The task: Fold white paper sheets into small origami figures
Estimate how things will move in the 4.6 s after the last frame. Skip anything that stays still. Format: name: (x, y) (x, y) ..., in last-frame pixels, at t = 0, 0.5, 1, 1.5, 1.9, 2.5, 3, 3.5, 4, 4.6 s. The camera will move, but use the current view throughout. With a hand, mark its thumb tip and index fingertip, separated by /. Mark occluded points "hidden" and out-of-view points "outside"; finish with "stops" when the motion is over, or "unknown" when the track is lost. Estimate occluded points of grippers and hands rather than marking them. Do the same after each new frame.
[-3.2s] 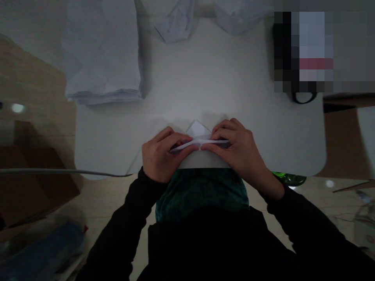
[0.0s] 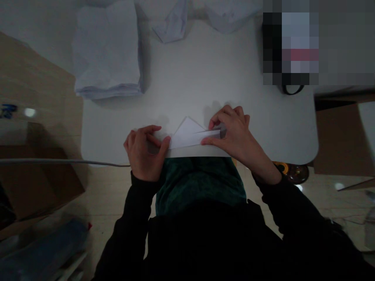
folded white paper sheet: (189, 135) (188, 133) (188, 135) (187, 139) (189, 135) (202, 52) (207, 47) (198, 61) (194, 79) (191, 90)
left hand: (165, 139)/(158, 130) (200, 160)/(206, 139) (176, 160)/(179, 145) (177, 161)/(181, 155) (180, 129)/(181, 131) (203, 30)/(198, 49) (215, 52)/(208, 35) (195, 65)/(192, 38) (199, 71)/(197, 45) (195, 82)/(190, 73)
right hand: (203, 138)/(210, 131) (203, 135)/(210, 128) (203, 137)/(211, 129) (201, 147)/(197, 140) (201, 136)/(195, 135) (199, 51)/(207, 69) (209, 43)/(211, 69) (206, 50)/(215, 33) (201, 69)/(207, 58) (204, 78)/(211, 74)

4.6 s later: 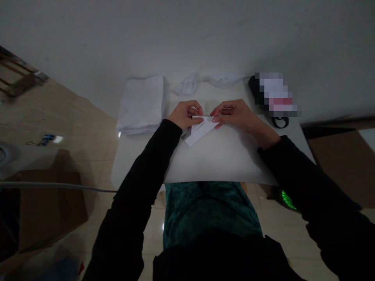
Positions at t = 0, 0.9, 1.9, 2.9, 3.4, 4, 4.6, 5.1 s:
folded white paper sheet: (201, 127) (202, 124) (198, 126) (195, 128) (198, 133) (204, 110) (208, 98) (210, 98)
left hand: (204, 121)/(200, 115) (208, 119)/(208, 115) (208, 114)/(207, 112) (209, 117)/(206, 118) (211, 124)/(210, 126) (205, 109)/(197, 86) (196, 96)/(190, 95) (193, 100)/(192, 96)
right hand: (211, 120)/(216, 117) (212, 123)/(215, 115) (214, 113)/(212, 110) (212, 117)/(217, 121) (212, 125)/(210, 123) (214, 108)/(218, 112) (219, 100)/(219, 106) (219, 100)/(220, 104)

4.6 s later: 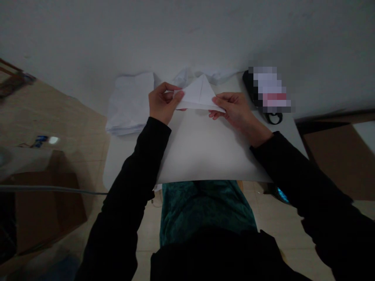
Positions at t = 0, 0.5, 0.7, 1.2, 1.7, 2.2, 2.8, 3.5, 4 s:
folded white paper sheet: (200, 95) (201, 95) (201, 95) (201, 93) (201, 87) (201, 85) (200, 81) (184, 92) (187, 91)
left hand: (186, 93)/(180, 92) (184, 97)/(183, 93) (187, 97)/(185, 95) (188, 97)/(180, 92) (181, 96)/(185, 89) (187, 93)/(180, 97) (177, 83)/(172, 82) (197, 97)/(185, 84) (204, 106)/(200, 96)
right hand: (210, 97)/(211, 103) (211, 97)/(213, 101) (212, 96)/(214, 100) (213, 94)/(214, 99) (222, 89)/(221, 90) (216, 93)/(223, 96) (217, 89)/(222, 89) (202, 109)/(205, 109) (204, 104)/(208, 107)

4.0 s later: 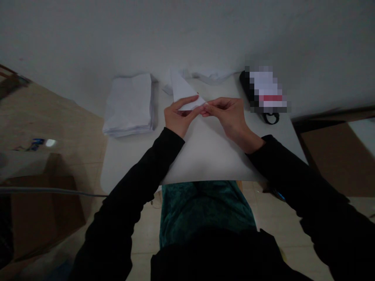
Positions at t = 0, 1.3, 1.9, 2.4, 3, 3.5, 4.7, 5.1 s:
folded white paper sheet: (184, 92) (204, 111) (209, 119) (208, 119) (211, 118) (210, 117) (208, 109) (201, 107)
left hand: (201, 107)/(197, 97) (185, 117)/(192, 108) (192, 124)/(189, 118) (194, 120)/(188, 118) (197, 117)/(190, 115) (198, 110)/(197, 108) (195, 115)/(191, 109) (185, 105)/(185, 102)
right hand: (202, 105)/(206, 108) (218, 107)/(217, 108) (221, 111)/(221, 112) (224, 109)/(223, 110) (226, 112)/(227, 108) (224, 111)/(225, 112) (217, 98)/(223, 99) (214, 95)/(218, 103)

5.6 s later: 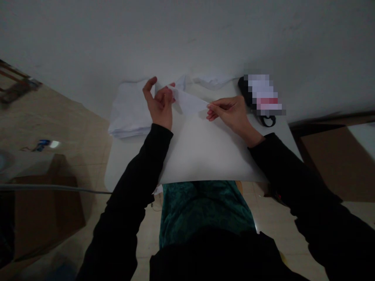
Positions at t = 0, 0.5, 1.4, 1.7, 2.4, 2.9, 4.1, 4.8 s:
folded white paper sheet: (187, 102) (184, 96) (191, 103) (193, 105) (190, 109) (201, 114) (203, 110) (201, 121)
left hand: (172, 89)/(161, 83) (190, 100)/(183, 105) (197, 106)/(187, 101) (197, 108)/(187, 100) (195, 107)/(186, 94) (197, 111)/(200, 104) (197, 107)/(196, 106) (204, 113)/(202, 119)
right hand: (206, 106)/(208, 111) (198, 117)/(199, 121) (196, 115)/(196, 114) (198, 113)/(197, 114) (199, 116)/(193, 112) (207, 104)/(205, 107) (207, 102)/(208, 103) (201, 109)/(201, 107)

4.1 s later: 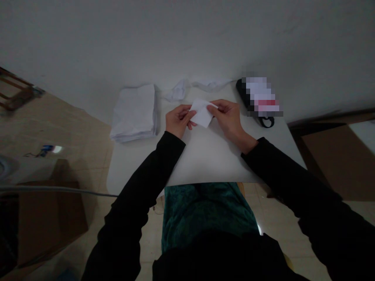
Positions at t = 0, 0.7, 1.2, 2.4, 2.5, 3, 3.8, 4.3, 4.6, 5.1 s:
folded white paper sheet: (202, 113) (201, 124) (203, 127) (196, 108) (195, 107) (196, 129) (191, 150) stops
left hand: (197, 111)/(195, 109) (203, 116)/(201, 122) (205, 120)/(200, 126) (185, 104)/(189, 106) (186, 104)/(188, 103) (197, 142)/(192, 125) (192, 164)/(191, 153) (185, 147)/(183, 151) (185, 146)/(182, 150) (180, 147)/(181, 148)
right hand: (206, 105)/(207, 106) (200, 112)/(201, 111) (201, 112)/(203, 112) (197, 113)/(200, 122) (196, 114)/(200, 124) (200, 134)/(206, 136) (199, 159)/(194, 150) (194, 144)/(198, 145) (193, 142)/(199, 144) (191, 141)/(196, 143)

